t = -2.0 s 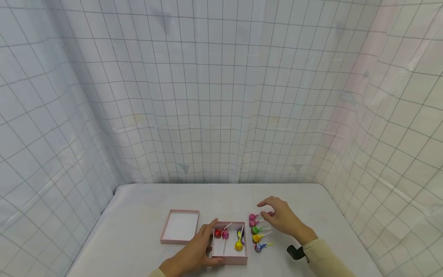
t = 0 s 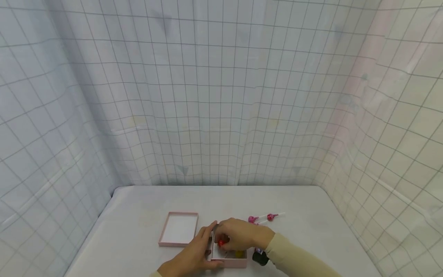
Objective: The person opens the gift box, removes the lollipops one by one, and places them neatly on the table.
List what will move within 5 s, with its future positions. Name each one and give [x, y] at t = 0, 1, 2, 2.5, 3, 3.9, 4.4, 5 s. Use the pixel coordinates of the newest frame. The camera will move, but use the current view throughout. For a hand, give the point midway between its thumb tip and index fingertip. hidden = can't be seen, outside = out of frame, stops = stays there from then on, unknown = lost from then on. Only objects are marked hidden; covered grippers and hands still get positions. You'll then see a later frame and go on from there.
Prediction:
red lollipop: [221, 243] [254, 224] [273, 223] stops
right hand: [211, 247] [243, 226] [263, 223] [264, 226] [263, 223] [261, 221] [239, 229] [228, 249]

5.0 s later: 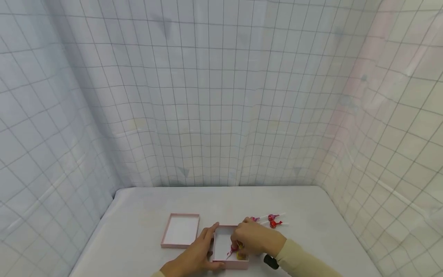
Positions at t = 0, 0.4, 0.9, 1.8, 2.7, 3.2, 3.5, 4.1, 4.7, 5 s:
yellow lollipop: [241, 255] [239, 253] [238, 240] [269, 222] [277, 231] [276, 231] [276, 231] [276, 233] hidden hidden
right hand: [230, 251] [229, 250] [236, 240] [263, 222] [272, 232] [271, 232] [271, 231] [272, 229] [256, 228] [245, 229]

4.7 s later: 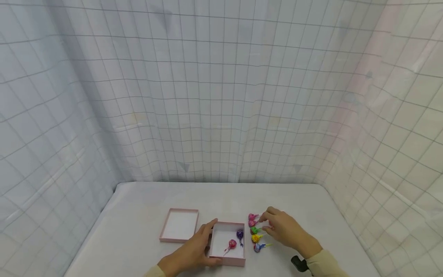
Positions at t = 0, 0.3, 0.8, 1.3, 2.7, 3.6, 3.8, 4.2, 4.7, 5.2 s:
pink lollipop: [232, 244] [232, 244] [232, 244] [232, 244] [231, 236] [239, 227] [242, 226] [253, 222] [265, 222] [272, 228]
right hand: [255, 226] [244, 226] [227, 233] [221, 245] [223, 238] [231, 228] [233, 227] [245, 224] [257, 223] [265, 229]

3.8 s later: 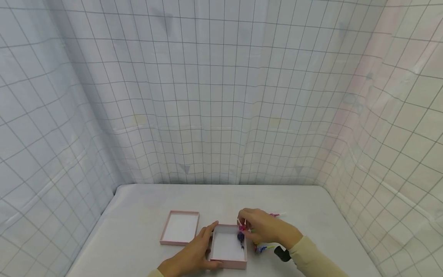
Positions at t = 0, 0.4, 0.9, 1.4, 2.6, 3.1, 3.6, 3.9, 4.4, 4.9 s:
pink lollipop: [243, 228] [254, 224] [267, 224] [274, 230] [280, 241] [278, 241] [278, 242] [277, 242] [277, 242] hidden
right hand: [234, 229] [246, 226] [258, 225] [266, 231] [273, 241] [272, 242] [273, 241] [272, 238] [259, 235] [236, 238]

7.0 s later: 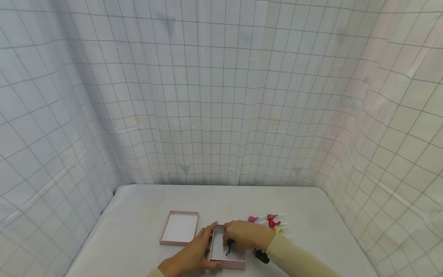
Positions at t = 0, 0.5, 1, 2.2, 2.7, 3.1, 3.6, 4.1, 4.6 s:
purple lollipop: [230, 242] [234, 239] [236, 236] [265, 232] [279, 240] [281, 247] stops
right hand: [221, 247] [224, 243] [227, 240] [257, 233] [270, 241] [271, 247] stops

